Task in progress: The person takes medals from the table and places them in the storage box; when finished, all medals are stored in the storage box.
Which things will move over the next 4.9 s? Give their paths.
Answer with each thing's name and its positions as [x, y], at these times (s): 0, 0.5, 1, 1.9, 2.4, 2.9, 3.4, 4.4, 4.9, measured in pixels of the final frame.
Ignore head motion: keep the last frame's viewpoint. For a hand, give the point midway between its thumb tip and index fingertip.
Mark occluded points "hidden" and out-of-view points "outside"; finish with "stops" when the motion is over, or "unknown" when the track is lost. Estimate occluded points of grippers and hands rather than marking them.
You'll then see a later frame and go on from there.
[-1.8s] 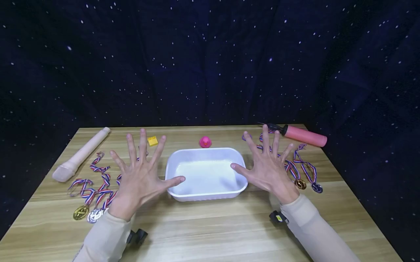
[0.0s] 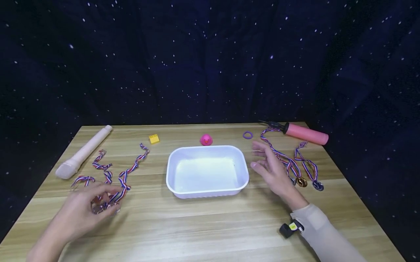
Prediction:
silver medal with striped ribbon: [115, 210] [115, 210] [118, 208] [123, 197] [121, 190] [114, 161] [114, 130] [171, 110] [186, 144]
left hand: [120, 198] [120, 208] [121, 207] [127, 198] [123, 191] [117, 161] [119, 127] [173, 110] [187, 144]
right hand: [247, 152] [243, 162] [240, 164] stops

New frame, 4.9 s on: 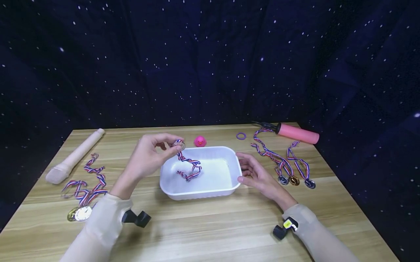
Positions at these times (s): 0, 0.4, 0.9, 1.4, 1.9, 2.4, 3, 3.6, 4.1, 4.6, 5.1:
silver medal with striped ribbon: [178, 145] [181, 155] [183, 168] [183, 175] [181, 179] stops
left hand: [180, 145] [180, 155] [182, 169] [182, 175] [180, 163] [152, 142] [105, 162] [90, 195] [92, 206] [92, 207] [95, 205]

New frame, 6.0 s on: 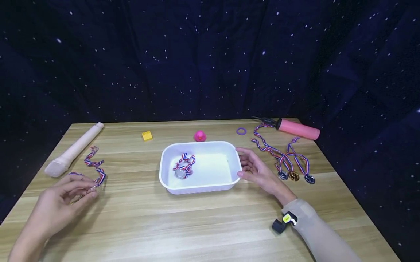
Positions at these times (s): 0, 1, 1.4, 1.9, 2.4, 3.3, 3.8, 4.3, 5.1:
silver medal with striped ribbon: [93, 189] [104, 160] [110, 147] [107, 119] [133, 94] [179, 131] [179, 152] [181, 163] [182, 171]
left hand: [96, 191] [105, 161] [111, 151] [109, 124] [135, 100] [177, 130] [176, 151] [178, 160] [178, 165]

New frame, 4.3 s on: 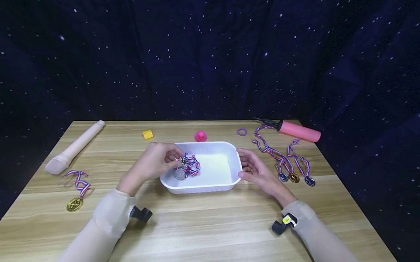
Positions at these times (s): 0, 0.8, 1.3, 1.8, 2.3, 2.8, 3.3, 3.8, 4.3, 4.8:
silver medal with striped ribbon: [182, 163] [183, 171] stops
gold medal with striped ribbon: [75, 205] [75, 205] [75, 205] [75, 205] [75, 205] [75, 205] [75, 205] [76, 201] [83, 200] [91, 196]
left hand: [179, 160] [179, 165] [176, 154] [144, 142] [93, 162] [83, 190] [82, 195] [86, 197] [88, 200] [95, 195]

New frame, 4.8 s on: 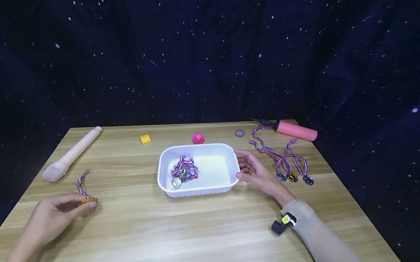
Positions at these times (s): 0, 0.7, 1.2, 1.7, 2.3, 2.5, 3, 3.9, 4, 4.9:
gold medal with striped ribbon: [89, 202] [86, 162] [119, 125] [164, 133] [176, 161] [179, 170] [179, 179] [179, 184] stops
left hand: [93, 200] [92, 165] [124, 129] [167, 134] [177, 161] [179, 168] [179, 175] [163, 156] [164, 158] [167, 162]

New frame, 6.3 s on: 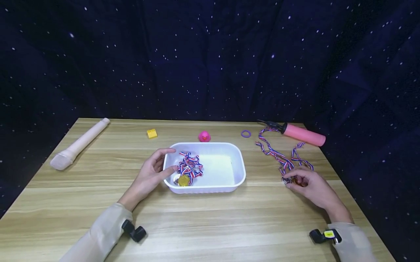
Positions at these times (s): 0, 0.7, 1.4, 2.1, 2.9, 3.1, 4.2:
silver medal with striped ribbon: [287, 180] [285, 180] [280, 176] [287, 150] [273, 109] [259, 115] [228, 155]
right hand: [279, 180] [276, 180] [273, 178] [279, 151] [266, 108] [253, 113] [224, 153]

